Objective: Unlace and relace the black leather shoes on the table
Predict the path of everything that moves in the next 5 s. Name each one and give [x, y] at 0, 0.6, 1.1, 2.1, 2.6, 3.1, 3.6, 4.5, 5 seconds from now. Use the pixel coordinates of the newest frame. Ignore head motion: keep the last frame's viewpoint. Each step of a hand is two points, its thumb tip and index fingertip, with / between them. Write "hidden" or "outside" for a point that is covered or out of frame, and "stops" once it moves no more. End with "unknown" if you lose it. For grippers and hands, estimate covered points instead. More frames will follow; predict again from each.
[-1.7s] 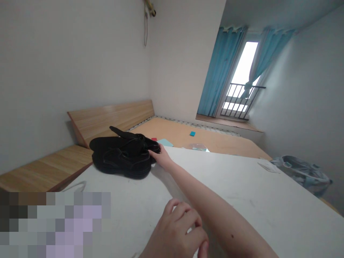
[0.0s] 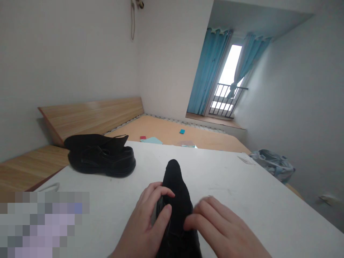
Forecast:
black leather shoe: [179, 237] [178, 230] [179, 229] [175, 228] [175, 228] [182, 233] [187, 237] [176, 232] [174, 229]
black insole: [176, 195] [175, 194] [178, 192] [142, 162] [183, 187] [215, 187] [183, 195] [193, 205] [214, 217]
black shoelace: hidden [217, 194] [201, 195] [202, 186] stops
left hand: [167, 203]/[173, 199] [166, 197]/[173, 198] [164, 199]/[172, 193] [144, 195]/[132, 167] [185, 203]/[172, 168] unknown
right hand: [178, 254]/[183, 230] [209, 176]/[211, 189] [207, 190]/[196, 180] [196, 183]/[192, 181] [215, 202]/[189, 185] [205, 182]/[203, 183] [184, 217]/[194, 207] [190, 209]/[193, 213] [210, 222]/[198, 226]

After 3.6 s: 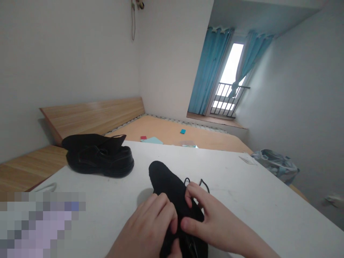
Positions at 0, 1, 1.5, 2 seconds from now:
black leather shoe: [184, 240] [172, 234] [169, 231] [169, 226]
black insole: [177, 197] [184, 207] [202, 219] [175, 248]
left hand: [164, 233]/[172, 230] [158, 209]/[168, 222] [151, 217]/[168, 189] [147, 214]/[167, 192]
right hand: [180, 219]/[191, 209] [185, 212]/[189, 215] [204, 227]/[192, 230] outside

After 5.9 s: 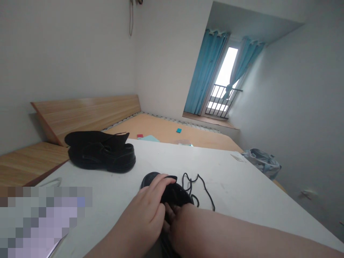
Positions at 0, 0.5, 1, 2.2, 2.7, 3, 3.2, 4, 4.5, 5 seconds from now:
black leather shoe: [169, 204] [171, 215] [174, 216] [184, 208] [180, 214] [180, 214] [180, 214] [185, 220] [186, 223] [193, 204]
black shoelace: [196, 190] [196, 190] [196, 190] [197, 192] [183, 175] [174, 158] [176, 162] [205, 197] [212, 206] [214, 197]
left hand: [157, 203]/[173, 182] [157, 203]/[173, 183] [158, 203]/[175, 184] [187, 232]/[183, 248] [158, 173]/[155, 194] [137, 164]/[140, 171] [139, 165]/[139, 159] [185, 204]/[190, 210] [196, 208]/[194, 206] unknown

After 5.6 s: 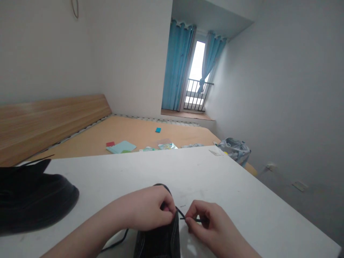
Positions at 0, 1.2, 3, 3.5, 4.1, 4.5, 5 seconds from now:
black leather shoe: [160, 237] [140, 256] [151, 234] [147, 238] stops
black shoelace: [182, 215] [168, 219] hidden [180, 171] [148, 171] [176, 221] [136, 199]
left hand: [170, 217]/[170, 227] [166, 174]/[168, 181] [169, 196]/[167, 200] [169, 190]/[168, 191] [145, 138]/[150, 136] [152, 173]/[151, 186] [137, 189]/[136, 198]
right hand: [187, 222]/[186, 226] [159, 160]/[170, 188] [160, 175]/[161, 172] [182, 147]/[180, 147] [150, 192]/[156, 205] [153, 180]/[163, 191] [146, 197]/[153, 194]

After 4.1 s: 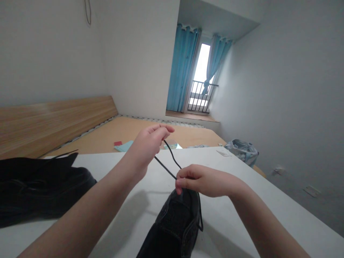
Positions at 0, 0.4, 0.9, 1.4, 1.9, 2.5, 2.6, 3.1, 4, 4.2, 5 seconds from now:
black shoelace: [172, 165] [201, 212] [159, 191] [165, 196] [201, 220] [176, 183] [178, 181] [188, 175] [183, 176] [187, 177] [186, 188]
left hand: [170, 134]/[174, 133] [174, 167]/[173, 180] [160, 181]/[159, 190] [159, 193]/[162, 202] [163, 195]/[167, 198] [185, 158]/[181, 167] [188, 155]/[187, 160] [193, 159]/[192, 162] [189, 149]/[189, 152] [189, 143]/[186, 147] [178, 186]/[181, 188]
right hand: [174, 184]/[179, 197] [175, 174]/[184, 185] [168, 189]/[173, 188] [180, 198]/[179, 195] [175, 203]/[178, 203] [186, 152]/[185, 158] [190, 149]/[187, 149] [204, 144]/[198, 135] [194, 137]/[179, 143] [189, 145]/[184, 158] [179, 163]/[182, 176]

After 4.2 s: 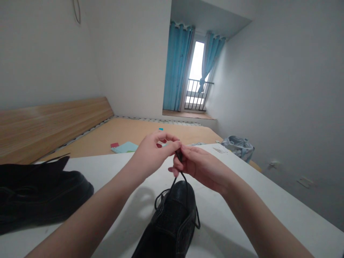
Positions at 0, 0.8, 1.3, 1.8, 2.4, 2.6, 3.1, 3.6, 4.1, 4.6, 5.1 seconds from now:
black leather shoe: [169, 223] [169, 223] [169, 223] [169, 228] [168, 230] [169, 230] [181, 227] [181, 227] [181, 227] [184, 238] [181, 243]
black shoelace: [180, 175] [180, 186] [189, 180] [208, 175] [214, 175] [220, 193] [202, 155] [200, 152] [175, 202] [201, 216] [204, 223]
left hand: [181, 140]/[179, 145] [173, 184]/[176, 186] [186, 156]/[191, 158] [195, 190]/[200, 206] [191, 236]/[198, 212] [191, 234]/[193, 212] [197, 187]/[182, 194] [205, 161]/[202, 170] [168, 156]/[161, 153] [183, 225]/[190, 225] [193, 223]/[192, 226]
right hand: [180, 142]/[175, 156] [172, 161]/[175, 174] [184, 146]/[188, 160] [212, 134]/[212, 141] [227, 132]/[231, 151] [235, 140]/[244, 166] [215, 119]/[219, 128] [207, 124]/[206, 134] [206, 158]/[205, 166] [202, 233]/[202, 251] [201, 234]/[203, 241]

